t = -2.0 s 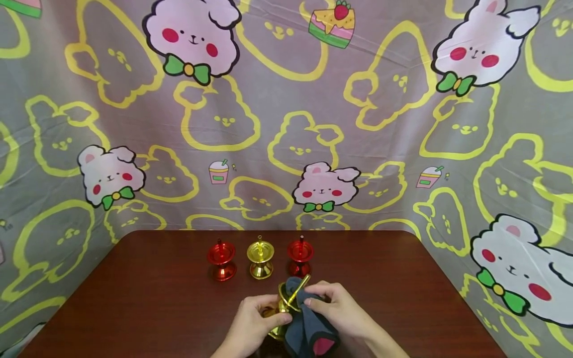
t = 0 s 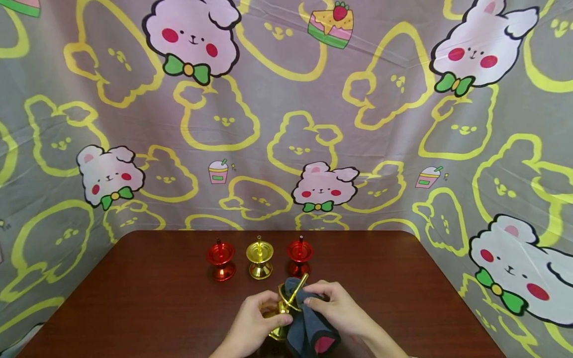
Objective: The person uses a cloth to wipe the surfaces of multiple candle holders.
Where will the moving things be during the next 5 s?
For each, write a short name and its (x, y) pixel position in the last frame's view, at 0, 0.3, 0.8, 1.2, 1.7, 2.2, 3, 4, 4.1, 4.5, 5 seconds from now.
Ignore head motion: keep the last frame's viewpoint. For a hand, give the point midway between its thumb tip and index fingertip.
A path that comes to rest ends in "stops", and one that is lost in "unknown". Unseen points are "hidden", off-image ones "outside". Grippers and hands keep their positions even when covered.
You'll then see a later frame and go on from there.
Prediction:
gold candle holder: (286, 308) (284, 307) (283, 306) (286, 310) (285, 310) (284, 306) (287, 308) (284, 310) (283, 309) (283, 308) (283, 297)
dark gray and pink cloth: (310, 321) (307, 320) (307, 321) (310, 320) (309, 321) (308, 320) (311, 320) (309, 321) (308, 321) (308, 320) (309, 309)
left hand: (290, 313) (288, 312) (289, 308) (283, 306) (285, 314) (287, 310) (286, 308) (286, 315) (285, 314) (287, 312) (284, 302)
right hand: (301, 299) (299, 298) (302, 296) (302, 297) (301, 299) (300, 298) (304, 295) (300, 297) (299, 298) (299, 297) (306, 281)

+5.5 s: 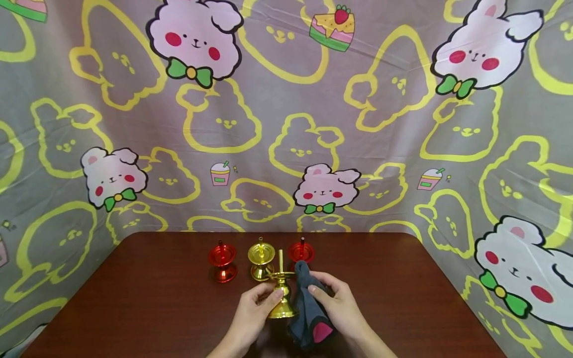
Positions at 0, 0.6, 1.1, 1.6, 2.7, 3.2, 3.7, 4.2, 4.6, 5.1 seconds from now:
dark gray and pink cloth: (309, 309) (305, 314) (304, 315) (303, 319) stops
right hand: (307, 281) (297, 292) (293, 295) (291, 298) stops

